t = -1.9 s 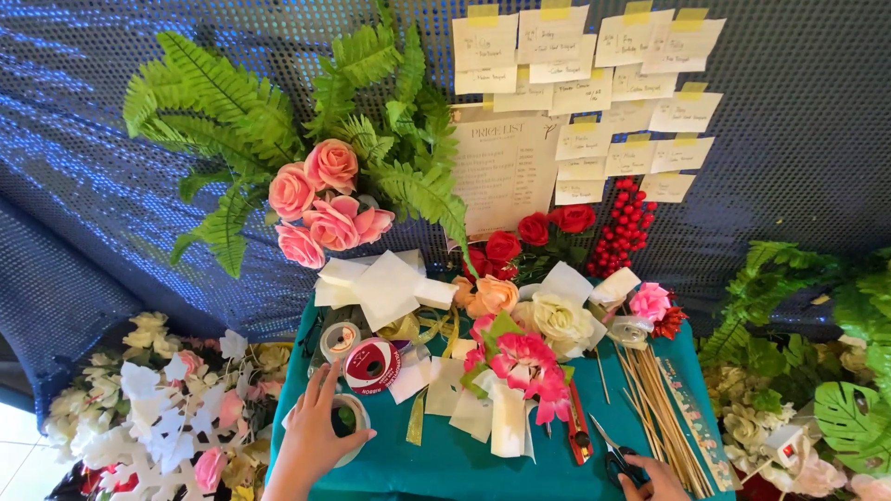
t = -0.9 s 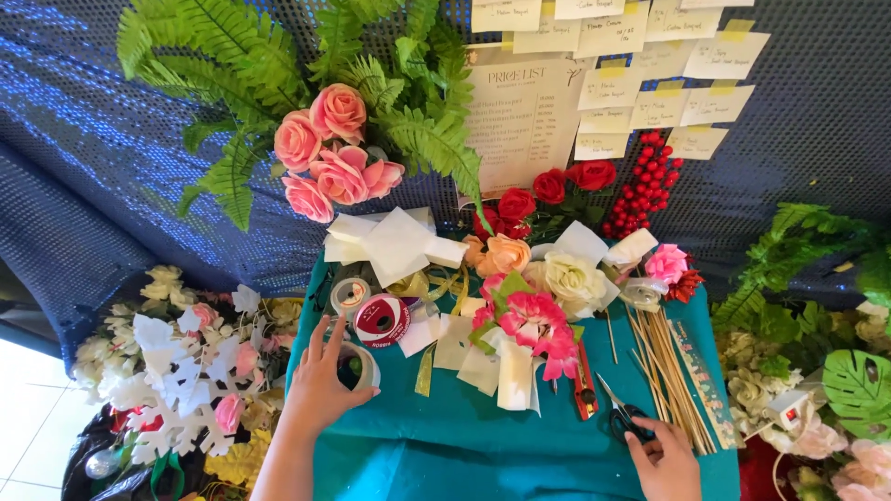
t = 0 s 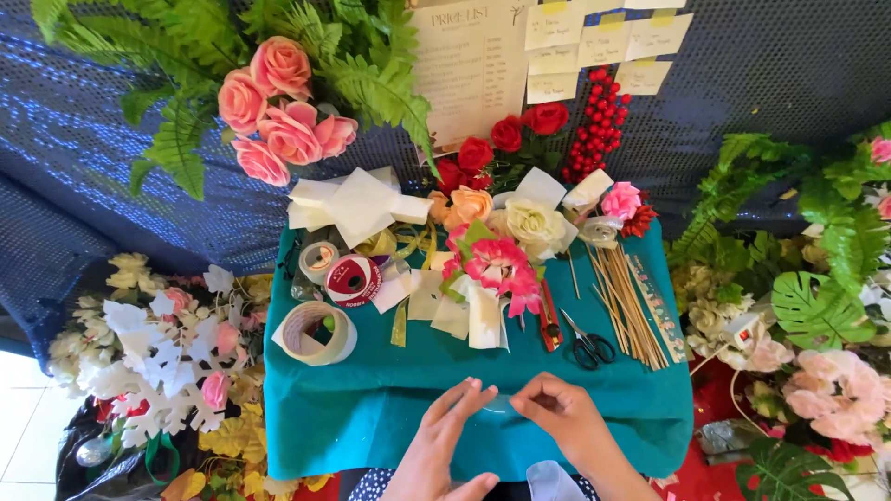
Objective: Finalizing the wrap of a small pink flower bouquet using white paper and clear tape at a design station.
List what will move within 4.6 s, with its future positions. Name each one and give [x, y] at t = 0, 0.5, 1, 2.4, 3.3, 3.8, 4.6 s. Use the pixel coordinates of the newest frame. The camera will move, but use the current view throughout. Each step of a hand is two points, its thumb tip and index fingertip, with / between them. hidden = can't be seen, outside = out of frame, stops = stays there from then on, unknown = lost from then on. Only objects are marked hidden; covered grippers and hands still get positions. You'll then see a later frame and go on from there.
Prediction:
pink flower bouquet wrapped in white paper: [494, 281] [494, 281] [477, 279] [418, 347] [408, 345] [421, 337] [397, 336]
strip of clear tape: [497, 405] [579, 357] [596, 333] [529, 285] [500, 315] [483, 333] [538, 285]
left hand: [502, 465]/[485, 377] [485, 342]/[463, 317] [485, 320]/[477, 305] [448, 375]/[440, 353] [448, 377]/[446, 355] [441, 374]/[427, 352] [430, 373]/[425, 354]
right hand: [514, 399]/[512, 403] [559, 416]/[583, 372] [549, 408]/[599, 351] [494, 352]/[529, 291] [453, 406]/[472, 352] [471, 411]/[488, 346] [474, 386]/[533, 309]

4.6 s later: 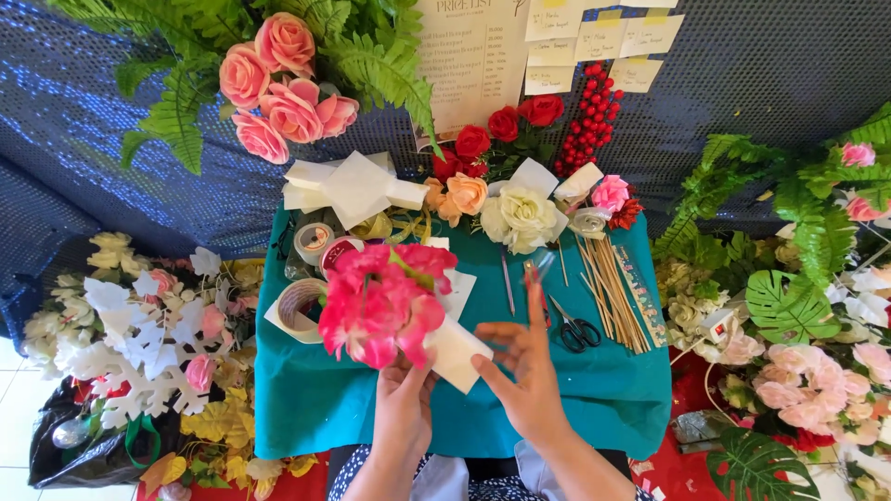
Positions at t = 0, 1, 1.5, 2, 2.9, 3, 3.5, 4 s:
pink flower bouquet wrapped in white paper: [397, 313] [368, 326] hidden hidden [361, 352] [357, 351] [361, 313] [367, 305]
strip of clear tape: [539, 263] [531, 254] [456, 347] [451, 354] hidden hidden hidden hidden
left hand: [429, 349]/[423, 332] [412, 488]/[401, 460] unknown
right hand: [475, 358]/[533, 287] [485, 336]/[527, 270] [469, 342]/[471, 340] [468, 349]/[471, 350] [459, 340]/[474, 339] [456, 340]/[478, 340] [460, 356]/[458, 319] [454, 363]/[457, 333]

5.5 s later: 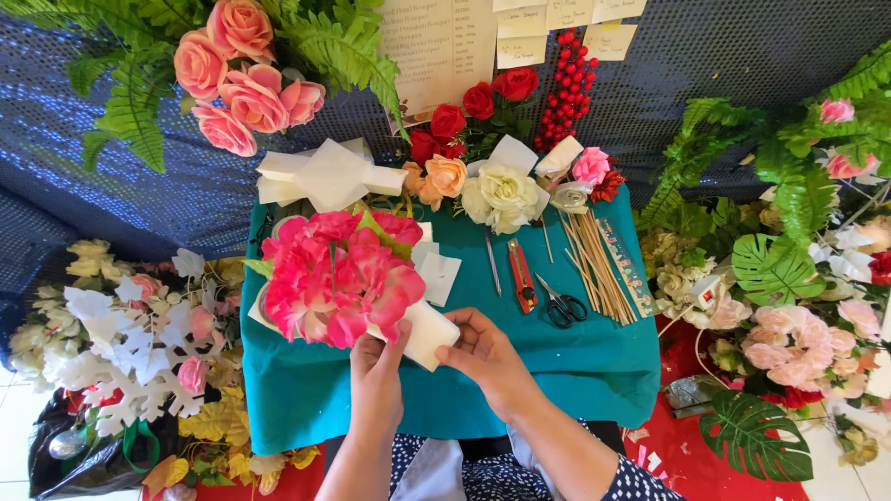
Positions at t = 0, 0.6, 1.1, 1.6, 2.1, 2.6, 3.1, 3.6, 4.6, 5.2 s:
pink flower bouquet wrapped in white paper: [354, 287] [356, 292] [359, 300] [374, 299] [416, 310] [451, 301] [502, 299] [443, 317] [489, 278] [458, 282]
left hand: [405, 321]/[407, 308] [407, 327]/[401, 309] [407, 335]/[410, 340] [402, 333]/[415, 335] [425, 353]/[430, 345] [400, 373]/[416, 370] [388, 413]/[410, 412] stops
right hand: [435, 352]/[441, 323] [426, 362]/[438, 321] [414, 370]/[441, 290] [419, 379]/[442, 300] [445, 363]/[437, 347] [463, 371]/[457, 346] [465, 370]/[468, 338] [477, 352]/[475, 324] [461, 331]/[451, 311] [451, 347]/[462, 318]

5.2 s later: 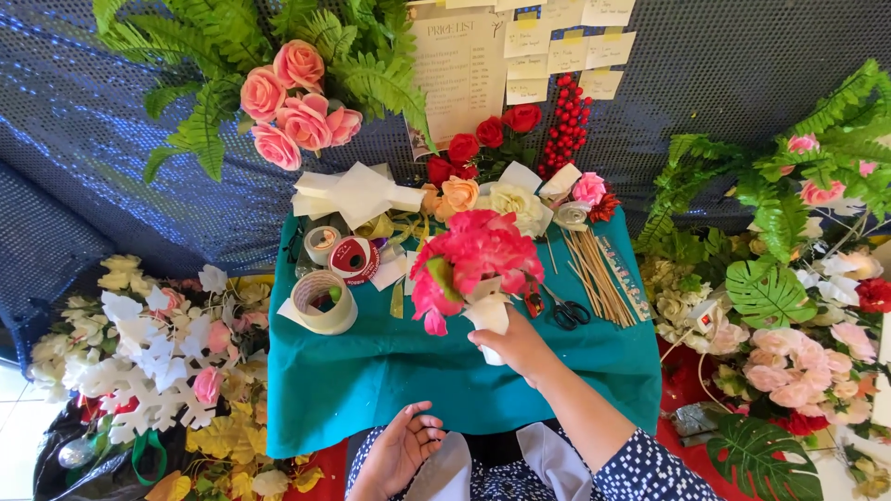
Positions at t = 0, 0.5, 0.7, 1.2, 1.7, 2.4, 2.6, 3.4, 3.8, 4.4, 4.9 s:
pink flower bouquet wrapped in white paper: [475, 276] [436, 297] [429, 296] [423, 301] [424, 300] [471, 276] [487, 268] [471, 249] [464, 258] [482, 251] [481, 248]
left hand: [407, 406]/[430, 404] [444, 420]/[449, 408] [472, 425]/[470, 384] [490, 391]/[479, 342] [466, 378]/[456, 340] [480, 409]/[482, 406] [464, 405]/[481, 412] [443, 374]/[479, 393] stops
right hand: [468, 332]/[477, 311] [466, 348]/[478, 299] [462, 351]/[470, 299] [450, 347]/[460, 300] [439, 355]/[457, 305] [480, 323]/[501, 304] [491, 308]/[502, 295] [463, 290]/[467, 284] [460, 286]/[469, 277] [472, 287]/[483, 275] [476, 283]/[492, 268]

